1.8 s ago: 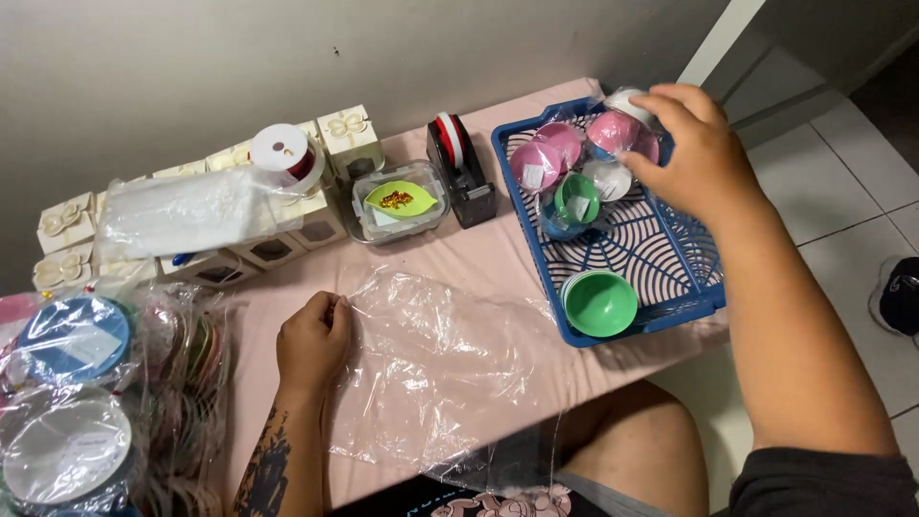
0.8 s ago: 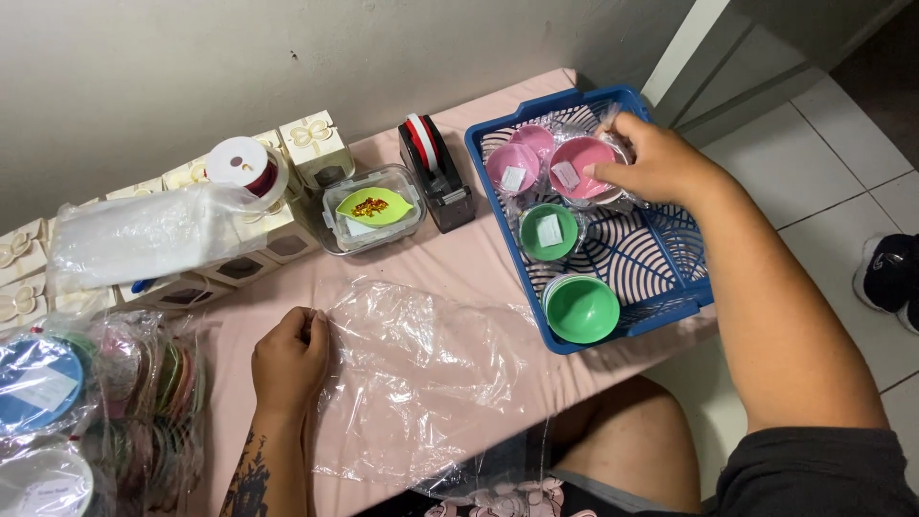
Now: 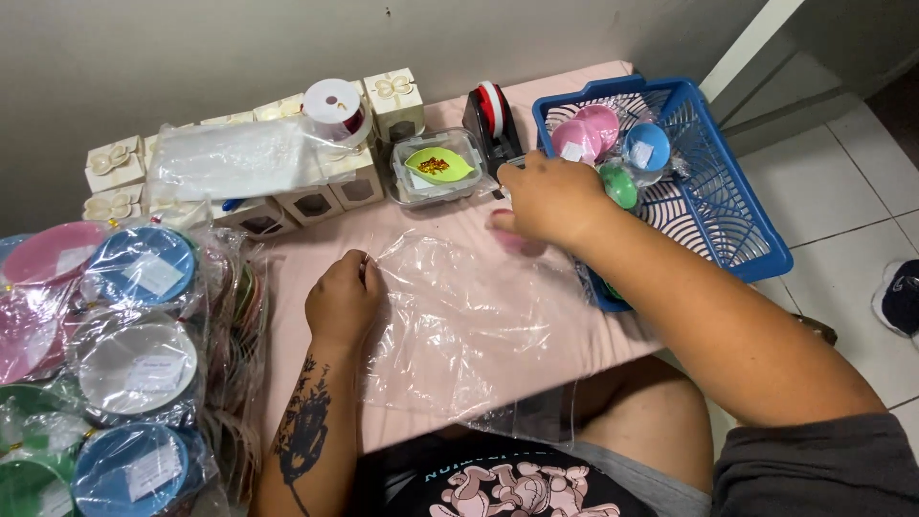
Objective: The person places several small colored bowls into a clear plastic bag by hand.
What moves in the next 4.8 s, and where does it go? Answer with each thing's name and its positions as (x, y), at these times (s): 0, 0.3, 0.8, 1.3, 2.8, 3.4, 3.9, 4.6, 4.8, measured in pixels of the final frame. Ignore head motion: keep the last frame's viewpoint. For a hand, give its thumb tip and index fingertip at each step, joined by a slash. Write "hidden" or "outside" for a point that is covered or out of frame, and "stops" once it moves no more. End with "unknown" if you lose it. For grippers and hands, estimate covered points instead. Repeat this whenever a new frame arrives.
clear plastic bag: (467, 330) (469, 327) (471, 327) (469, 330) (444, 321) (455, 345) (456, 348) (463, 360) (470, 362)
small wrapped white bowl: (577, 217) (525, 261) (589, 367) (536, 332) (391, 261) (407, 277) (402, 282) (386, 276) (387, 282)
small wrapped pink bowl: (517, 234) (495, 219) stops
left hand: (369, 268)/(369, 268) (369, 269)/(366, 269) (369, 267)/(364, 267) (370, 265)/(365, 265) (384, 260)/(355, 240) (400, 264)/(409, 261) (361, 248)/(376, 251) (385, 265)/(394, 257) (384, 268)/(395, 258)
right hand: (492, 219)/(512, 190) (529, 261)/(516, 248) (606, 353)/(600, 331) (566, 313)/(562, 305) (431, 278)/(431, 273) (458, 298)/(447, 286) (452, 292)/(443, 281) (563, 326)/(573, 344) (548, 248)/(525, 241)

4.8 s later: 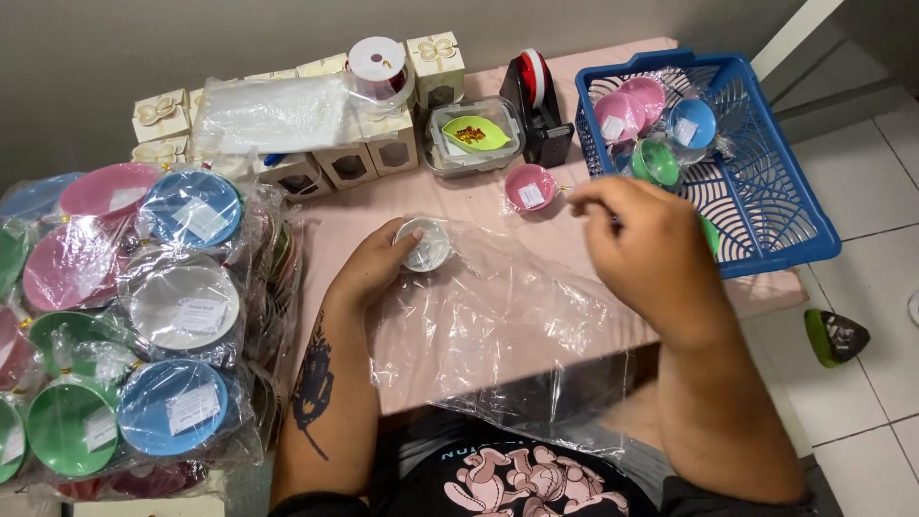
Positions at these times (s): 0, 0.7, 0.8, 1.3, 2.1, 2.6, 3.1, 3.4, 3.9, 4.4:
clear plastic bag: (500, 330) (485, 320) (486, 317) (491, 314) (489, 315) (496, 312) (496, 314) (494, 316) stops
small wrapped pink bowl: (530, 188) (518, 186) (516, 182) (605, 315) (508, 297) (487, 271) (436, 293) (432, 289) (429, 289) (422, 281)
left hand: (419, 231)/(428, 223) (429, 231)/(430, 226) (425, 231)/(428, 227) (411, 227)/(418, 221) (425, 225)/(424, 216) (418, 222)/(414, 205) (425, 228)/(428, 211) (402, 240)/(390, 204) (427, 275)/(410, 220) (437, 277)/(428, 232)
right hand: (594, 210)/(571, 202) (553, 197)/(549, 198) (558, 198)/(552, 202) (650, 345)/(651, 314) (556, 315)/(541, 300) (527, 298)/(522, 292) (480, 316)/(462, 300) (480, 305)/(460, 289) (460, 292)/(466, 285) (474, 261)/(480, 235)

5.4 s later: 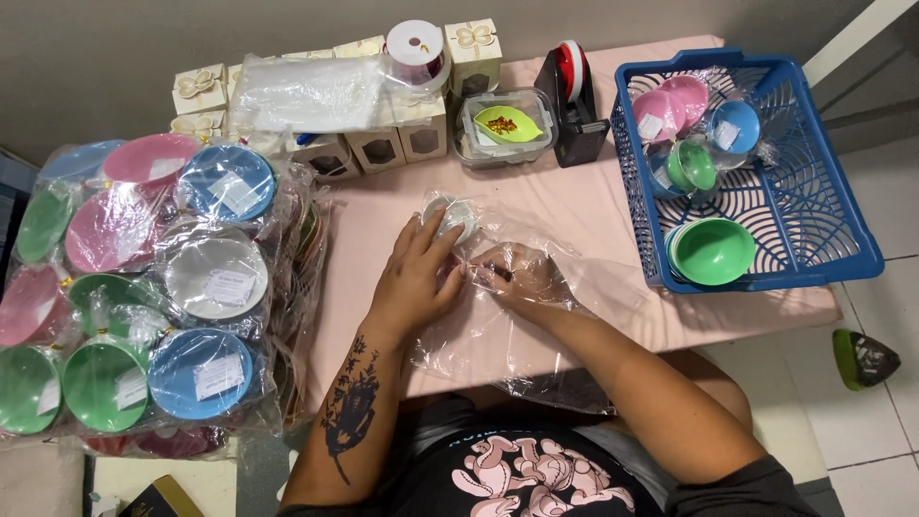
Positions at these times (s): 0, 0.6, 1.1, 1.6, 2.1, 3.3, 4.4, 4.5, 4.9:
clear plastic bag: (514, 304) (528, 302) (535, 309) (534, 310) (532, 308) (523, 306) stops
small wrapped green bowl: (691, 165) (691, 165) (691, 165) (688, 168) (762, 124) (502, 308) (447, 327) stops
left hand: (460, 270)/(459, 229) (466, 272)/(459, 224) (469, 272)/(464, 222) (469, 269)/(466, 221) (468, 271)/(464, 223) (461, 272)/(457, 224) (451, 294)/(443, 247) (455, 299)/(445, 252) (472, 324)/(456, 266)
right hand: (481, 280)/(480, 270) (586, 343)/(580, 338) (776, 157)/(753, 150) (704, 140)/(680, 145) (829, 80)/(800, 81) (543, 306)/(536, 314) (484, 321)/(478, 311) (481, 321)/(476, 311) (472, 313)/(470, 309)

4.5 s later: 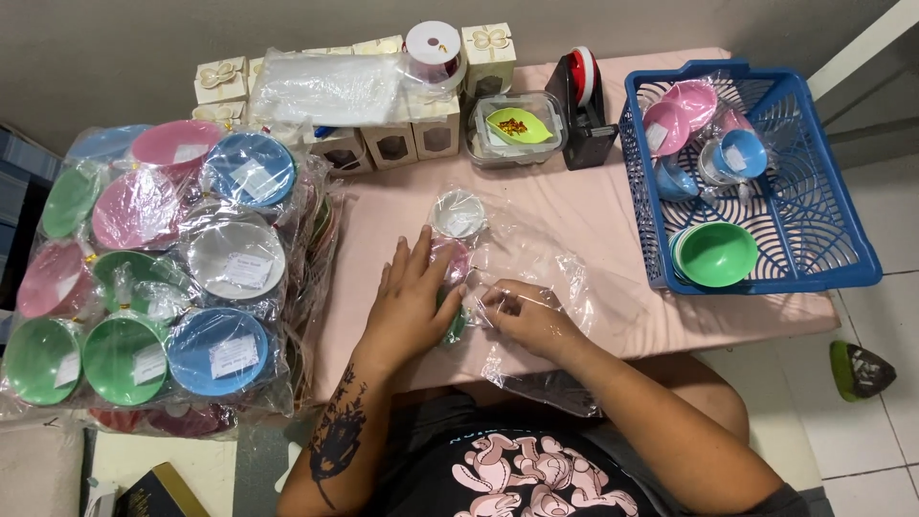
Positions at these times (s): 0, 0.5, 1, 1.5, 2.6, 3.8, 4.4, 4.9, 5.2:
small wrapped green bowl: (451, 322) (452, 316) hidden hidden hidden (438, 336) stops
small wrapped blue bowl: (741, 154) (741, 154) (741, 154) (741, 154) (758, 274) (516, 266) (503, 257) (484, 238) (474, 235)
left hand: (462, 293)/(453, 246) (478, 318)/(464, 260) (465, 312)/(466, 252) (493, 274)/(488, 228) (494, 274)/(486, 227) (458, 234)/(447, 192) (458, 233)/(455, 197) (455, 216)/(457, 191) (472, 235)/(480, 208)
right hand: (486, 316)/(481, 306) (477, 309)/(475, 305) (531, 335)/(513, 299) (777, 297)/(755, 286) (830, 299)/(811, 280) (555, 289)/(546, 278) (545, 278)/(526, 264) (526, 264)/(509, 247) (509, 265)/(493, 247)

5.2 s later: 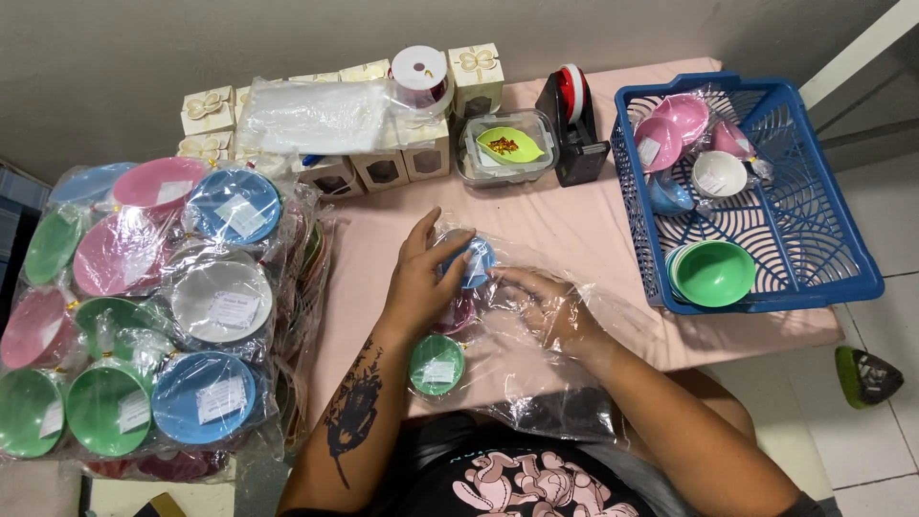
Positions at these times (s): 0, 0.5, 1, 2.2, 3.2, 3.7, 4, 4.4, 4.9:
clear plastic bag: (520, 342) (518, 338) (518, 340) (513, 317) (540, 325) (539, 320) (541, 321) (535, 323) (529, 321)
small wrapped blue bowl: (468, 260) (466, 258) (458, 253) (445, 241) stops
small wrapped blue bowl: (669, 195) (669, 195) (669, 195) (669, 195) (669, 195) (660, 201) (669, 196) (772, 208) (582, 317)
left hand: (466, 260)/(473, 233) (467, 252)/(467, 250) (469, 253)/(457, 221) (462, 254)/(450, 210) stops
right hand: (505, 290)/(488, 271) (535, 353)/(491, 298) (498, 291)/(483, 267) (505, 295)/(498, 263) (724, 203)/(708, 187) (695, 224)/(688, 213) (707, 215)/(706, 216) (832, 232)/(827, 226) (623, 331)/(623, 326)

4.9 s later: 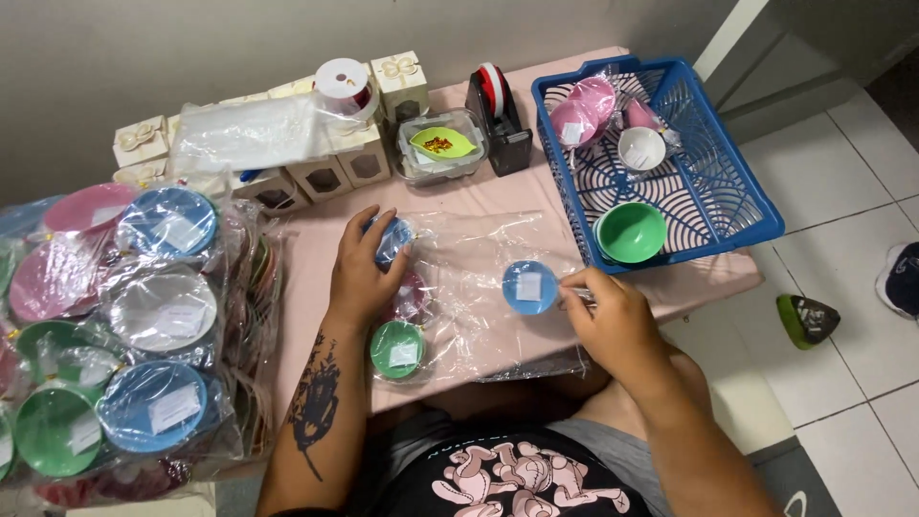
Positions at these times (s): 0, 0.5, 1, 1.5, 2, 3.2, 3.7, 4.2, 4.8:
small wrapped blue bowl: (528, 287) (450, 269) (424, 282) (406, 291) stops
small wrapped white bowl: (640, 148) (640, 148) (640, 148) (640, 148) (640, 148) (637, 169) (655, 184) (635, 271) (483, 322)
left hand: (406, 250)/(393, 211) (406, 247)/(396, 209) (415, 267)/(410, 227) (413, 269)/(414, 229) (419, 279)/(417, 236) (401, 247)/(408, 227) (400, 253)/(407, 231) (395, 258)/(402, 236) (403, 343)/(372, 285)
right hand: (565, 293)/(564, 289) (485, 268)/(482, 259) (457, 274)/(457, 265) (424, 291)/(430, 287) (509, 309)/(497, 297) (653, 150)/(629, 146) (675, 166)/(678, 162) (680, 270)/(687, 261) (517, 318)/(508, 306)

